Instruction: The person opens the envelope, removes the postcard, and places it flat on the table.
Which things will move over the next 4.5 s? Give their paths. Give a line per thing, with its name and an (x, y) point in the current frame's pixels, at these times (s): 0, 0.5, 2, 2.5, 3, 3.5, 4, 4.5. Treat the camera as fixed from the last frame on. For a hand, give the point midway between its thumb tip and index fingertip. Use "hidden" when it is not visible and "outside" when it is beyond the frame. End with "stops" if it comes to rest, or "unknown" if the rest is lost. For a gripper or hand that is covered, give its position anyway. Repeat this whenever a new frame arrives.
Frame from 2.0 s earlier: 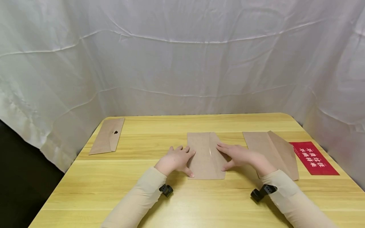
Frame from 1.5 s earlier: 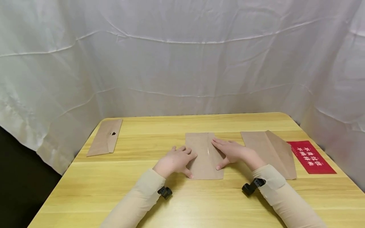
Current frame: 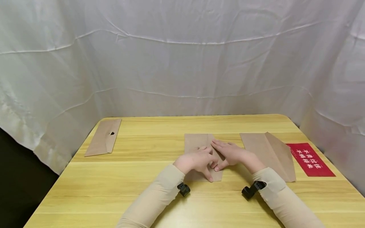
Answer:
white postcard: hidden hidden hidden (209, 150) (211, 150) (212, 152) (213, 152) (215, 154)

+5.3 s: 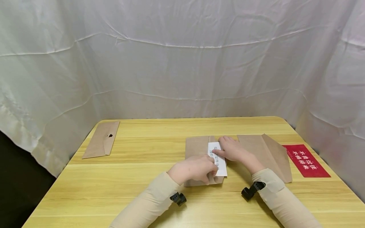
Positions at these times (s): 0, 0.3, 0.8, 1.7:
white postcard: (216, 158) (216, 158) (220, 157) (231, 156)
right hand: (217, 149) (218, 147) (222, 145) (232, 144)

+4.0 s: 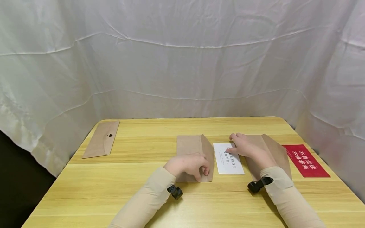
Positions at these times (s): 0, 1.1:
left hand: (203, 177) (170, 128)
right hand: (229, 145) (211, 141)

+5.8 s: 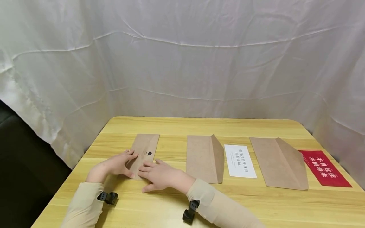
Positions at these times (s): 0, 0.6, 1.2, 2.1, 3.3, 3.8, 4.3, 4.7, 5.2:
left hand: (138, 166) (138, 166) (138, 166) (147, 162) (150, 162) (150, 156) stops
right hand: (140, 182) (149, 180) (156, 170) unknown

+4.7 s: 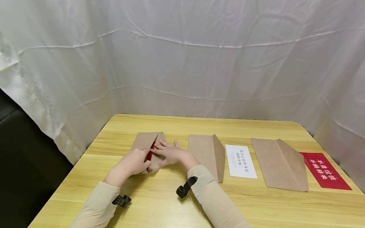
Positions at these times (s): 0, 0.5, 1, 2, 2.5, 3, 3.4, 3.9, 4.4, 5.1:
red postcard with four large characters: (151, 153) (152, 152) (153, 154) (158, 154) (157, 154) (159, 155) (160, 155) (161, 155) (165, 155) (169, 155)
left hand: (150, 155) (151, 156) (150, 160) (149, 165) (149, 165) (151, 166) (152, 165) (149, 165) (146, 164) (140, 163)
right hand: (154, 158) (153, 160) (155, 159) (164, 156) (162, 144) (164, 142) (164, 142) (167, 142) (170, 143) (174, 142)

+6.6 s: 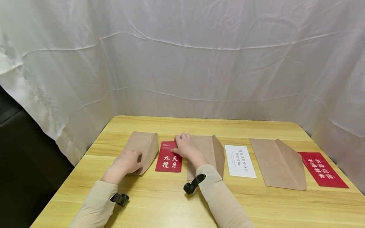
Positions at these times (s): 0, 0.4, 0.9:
right hand: (174, 145) (174, 145) (173, 137)

